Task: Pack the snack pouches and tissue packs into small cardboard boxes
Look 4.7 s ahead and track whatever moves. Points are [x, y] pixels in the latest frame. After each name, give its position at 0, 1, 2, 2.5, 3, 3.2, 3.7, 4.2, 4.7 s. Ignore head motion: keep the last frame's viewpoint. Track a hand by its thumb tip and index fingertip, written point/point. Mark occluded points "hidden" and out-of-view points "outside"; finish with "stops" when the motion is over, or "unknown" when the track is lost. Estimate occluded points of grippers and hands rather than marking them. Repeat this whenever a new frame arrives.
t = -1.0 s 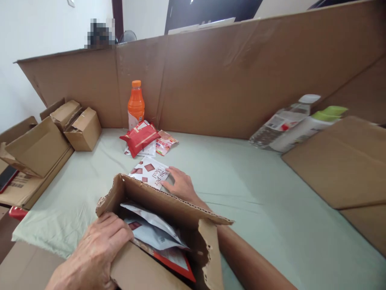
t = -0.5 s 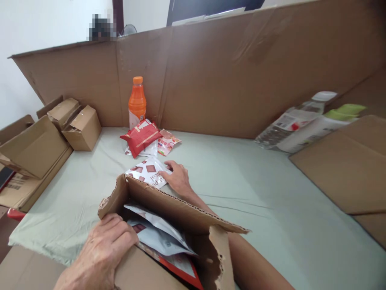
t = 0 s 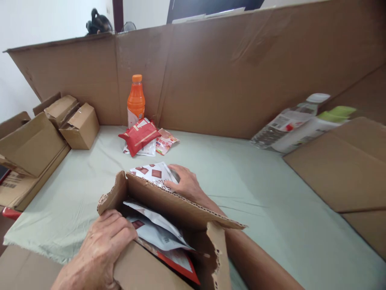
small cardboard box with torn flaps: [166, 240] [167, 248] [166, 248] [166, 248] [166, 248] [168, 249] [167, 254] [169, 258] [170, 259]
white snack pouch with red squares: [153, 176] [180, 176] hidden hidden [184, 181] [184, 184] [240, 206] [164, 217] [177, 205]
left hand: [120, 268]/[137, 248] [124, 260]/[139, 246] [126, 255]/[139, 244] [125, 251]/[138, 243] [125, 255]/[138, 246] [124, 258]/[138, 246] [120, 262]/[137, 245] [122, 266]/[140, 244] [121, 266]/[137, 249]
right hand: [165, 182]/[165, 169] [190, 184]/[196, 192] unknown

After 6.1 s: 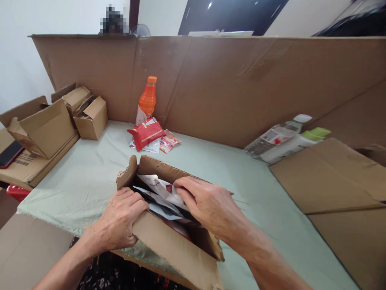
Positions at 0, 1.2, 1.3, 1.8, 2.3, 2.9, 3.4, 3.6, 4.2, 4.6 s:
white snack pouch with red squares: [163, 190] [156, 185] [156, 184] [156, 184] [154, 185] [148, 192] [149, 191] [149, 190] [155, 195] [160, 195]
right hand: [180, 187]/[174, 193] [173, 187]/[170, 194] [170, 187]/[170, 195] [175, 187]/[174, 197] [171, 189]/[168, 196] [160, 200]/[144, 193] [165, 196]/[153, 195] [160, 195]/[149, 193] [175, 197]/[165, 198] [190, 206]/[179, 203]

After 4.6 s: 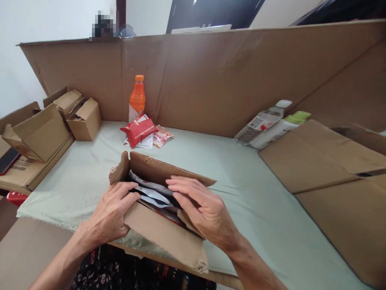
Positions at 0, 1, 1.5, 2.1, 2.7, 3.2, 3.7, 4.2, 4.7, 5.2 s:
left hand: [124, 216]/[141, 200] [122, 200]/[125, 181] [119, 201]/[130, 186] [117, 202]/[129, 190] [111, 200]/[127, 193] [114, 201]/[130, 192] [116, 201]/[132, 199] [117, 202]/[132, 198] [116, 201]/[133, 186] [117, 201]/[137, 190]
right hand: [176, 193]/[166, 191] [168, 193]/[162, 175] [169, 195]/[160, 185] [170, 197]/[161, 192] [172, 199]/[163, 195] [174, 198]/[164, 195] [172, 198]/[163, 194] [169, 197]/[159, 191] [138, 192]/[127, 166] [170, 189]/[154, 180]

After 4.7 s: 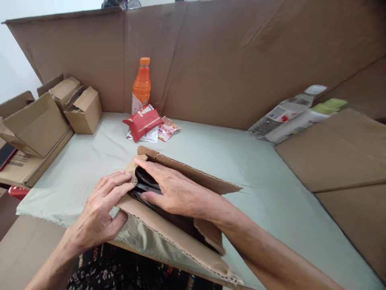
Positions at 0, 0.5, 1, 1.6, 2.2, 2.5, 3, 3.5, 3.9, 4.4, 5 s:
small cardboard box with torn flaps: [175, 213] [173, 212] [179, 210] [177, 208] [181, 203] [180, 203] [176, 202] [173, 201] [173, 200] [174, 202] [153, 187]
left hand: [118, 203]/[137, 188] [119, 204]/[141, 192] [122, 199]/[143, 191] [130, 199]/[142, 186] [138, 186]/[140, 157] [137, 186]/[143, 162] [138, 186]/[147, 167] [146, 179]/[149, 168] [143, 175]/[145, 168] [135, 173]/[139, 170] [112, 184]/[120, 175]
right hand: [142, 193]/[130, 164] [181, 193]/[161, 181] [197, 213]/[184, 211] [214, 200]/[206, 194] [239, 218]/[206, 201] [217, 211]/[202, 196] [204, 214]/[194, 199] [203, 213]/[188, 205] [203, 213]/[187, 204] [202, 236]/[196, 212] [180, 203]/[178, 181]

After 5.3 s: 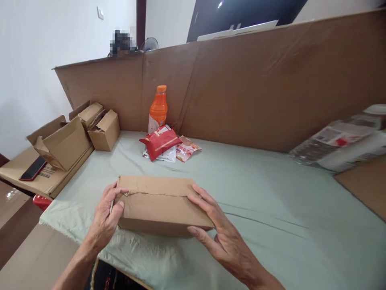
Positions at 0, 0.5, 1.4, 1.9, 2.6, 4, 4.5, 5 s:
small cardboard box with torn flaps: [160, 205] [105, 181] [84, 160] [81, 159] [82, 159] [81, 161] [82, 159] [83, 156]
left hand: [122, 201]/[128, 192] [81, 191]/[83, 183] [76, 169]/[68, 165] [82, 181]/[71, 175] [105, 194]/[97, 184] [68, 169]/[75, 166] unknown
right hand: [190, 221]/[187, 197] [130, 174]/[134, 156] [102, 168]/[104, 156] [102, 181]/[102, 173] [125, 222]/[119, 208] [81, 167]/[82, 161] [125, 187]/[126, 179] [219, 216]/[212, 199]

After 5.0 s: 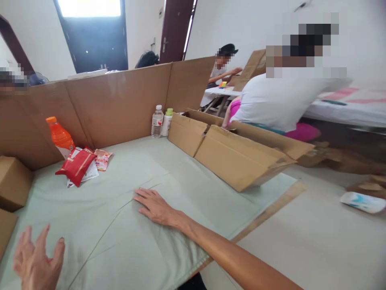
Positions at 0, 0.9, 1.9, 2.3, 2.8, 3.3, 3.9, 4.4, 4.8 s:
small cardboard box with barcode: [247, 157] hidden [133, 215] [108, 202] [101, 215] [97, 215] [86, 221] [88, 225] [92, 231]
red tissue pack: [77, 166] [77, 166] [77, 166] [77, 166] [79, 174] [89, 176] [133, 177] [101, 146] [76, 208]
left hand: [60, 237]/[52, 226] [114, 270]/[115, 241] [95, 267]/[78, 216] [70, 262]/[60, 227] [67, 255]/[50, 234] [67, 255]/[52, 234] [44, 263]/[23, 242] [38, 253]/[47, 233] [38, 259]/[51, 246]

